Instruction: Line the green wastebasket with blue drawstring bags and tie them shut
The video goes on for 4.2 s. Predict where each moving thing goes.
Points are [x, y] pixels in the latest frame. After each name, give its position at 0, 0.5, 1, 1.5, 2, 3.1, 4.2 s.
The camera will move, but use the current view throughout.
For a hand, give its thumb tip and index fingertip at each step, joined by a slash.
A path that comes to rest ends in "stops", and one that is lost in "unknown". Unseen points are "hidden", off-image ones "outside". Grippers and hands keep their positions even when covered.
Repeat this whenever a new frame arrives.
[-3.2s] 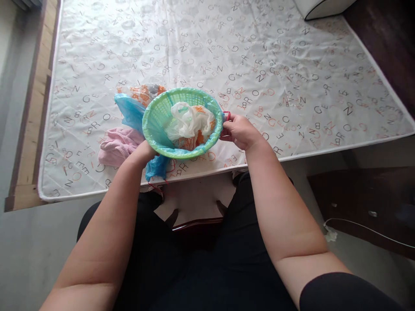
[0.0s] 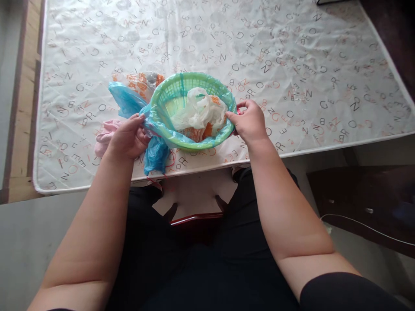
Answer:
blue drawstring bag with trash: [191, 112] [186, 109] [186, 107] [194, 105] [191, 106] [191, 110] [203, 113]
left hand: [146, 115]/[140, 114] [137, 113]/[142, 106] [127, 104]/[148, 108] [132, 102]/[150, 105] [139, 111]/[154, 107] [148, 106]/[163, 107] [160, 111]/[164, 111]
right hand: [225, 114]/[234, 108] [225, 103]/[230, 91] [218, 107]/[224, 98] [233, 101]/[236, 87] [230, 96]/[233, 97] [225, 110]/[232, 108] [260, 81]/[262, 91]

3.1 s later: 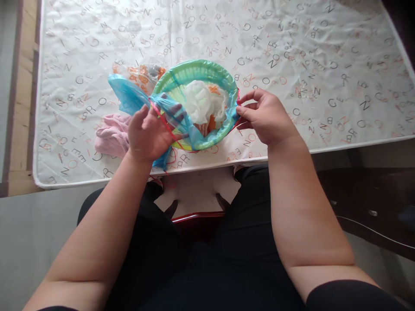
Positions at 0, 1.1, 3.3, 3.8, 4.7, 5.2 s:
blue drawstring bag with trash: [195, 105] [207, 108] [211, 97] [210, 95] [221, 93] [220, 98]
left hand: [149, 99]/[165, 100] [162, 105]/[166, 106] [132, 95]/[136, 102] [110, 89]/[128, 103] [180, 121]/[186, 108] [185, 146]/[185, 152]
right hand: [231, 105]/[238, 103] [271, 74]/[272, 85] [293, 63]/[288, 83] [309, 68]/[312, 69] [194, 109]/[174, 76] [186, 123]/[163, 107]

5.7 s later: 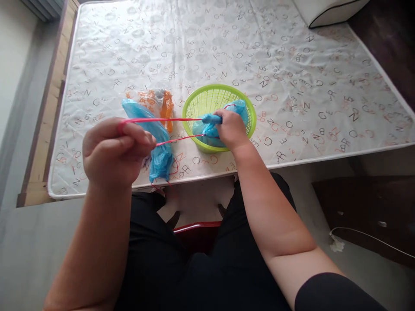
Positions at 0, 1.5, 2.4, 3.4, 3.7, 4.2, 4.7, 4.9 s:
blue drawstring bag with trash: [219, 124] [196, 126] [196, 128] [200, 131] [193, 132] [224, 124] [218, 124] [203, 133]
right hand: [216, 124]/[209, 121] [207, 115]/[212, 114] [212, 94]/[207, 67] [213, 94]/[206, 90] [196, 110]/[184, 96] [183, 127]/[168, 127] [183, 131]/[159, 110] [198, 119]/[181, 108]

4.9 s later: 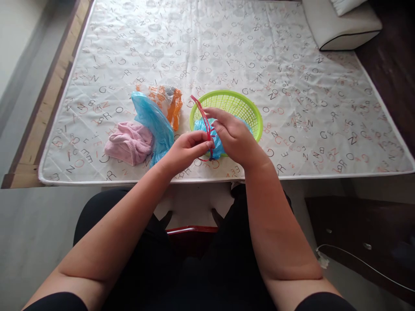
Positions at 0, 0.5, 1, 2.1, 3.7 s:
left hand: [220, 145]/[210, 150] [213, 140]/[207, 143] [197, 118]/[190, 125] [211, 136]/[211, 137] [199, 136]/[198, 126]
right hand: [213, 123]/[197, 109] [217, 113]/[216, 112] [199, 126]/[202, 125] [199, 136]/[196, 135] [224, 139]/[219, 137]

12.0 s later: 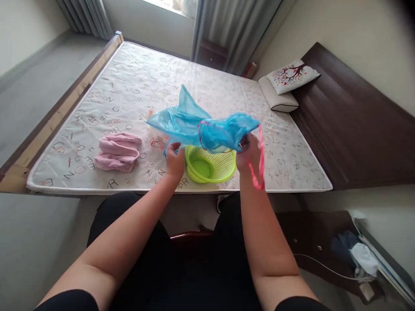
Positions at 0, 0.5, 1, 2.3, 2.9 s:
empty blue drawstring bag: [200, 128] [220, 142] [222, 154] [209, 154] [214, 156]
left hand: [183, 147]/[180, 145] [202, 143]/[191, 130] [206, 148]/[204, 149] [175, 132]/[176, 125] [186, 143]/[180, 131]
right hand: [247, 131]/[241, 138] [249, 138]/[245, 134] [238, 145]/[238, 142] [243, 148]/[246, 143] [243, 146]/[246, 141]

